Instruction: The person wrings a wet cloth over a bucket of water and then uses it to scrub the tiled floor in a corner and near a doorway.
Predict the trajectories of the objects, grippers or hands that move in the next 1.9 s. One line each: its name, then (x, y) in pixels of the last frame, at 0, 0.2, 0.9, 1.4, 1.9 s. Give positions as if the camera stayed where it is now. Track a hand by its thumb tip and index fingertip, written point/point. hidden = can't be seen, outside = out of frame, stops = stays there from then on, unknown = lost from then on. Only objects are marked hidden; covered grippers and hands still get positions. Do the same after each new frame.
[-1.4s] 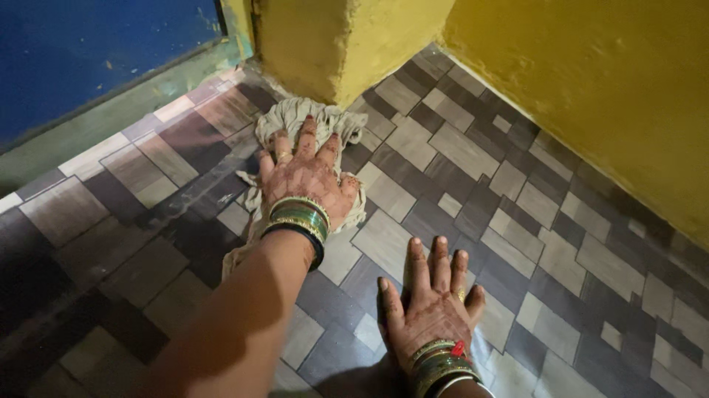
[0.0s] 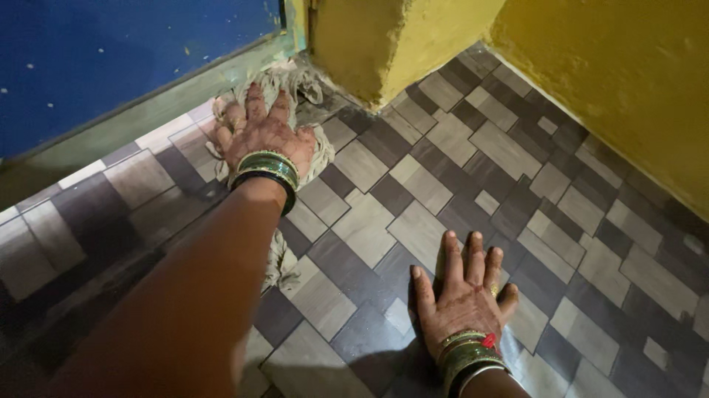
beige cleaning cloth: (271, 127) (254, 139) (162, 211) (83, 268) outside
left hand: (307, 131)/(278, 91) (286, 143)/(257, 103) (201, 193)/(153, 156) (131, 252)/(72, 210) (8, 325)/outside

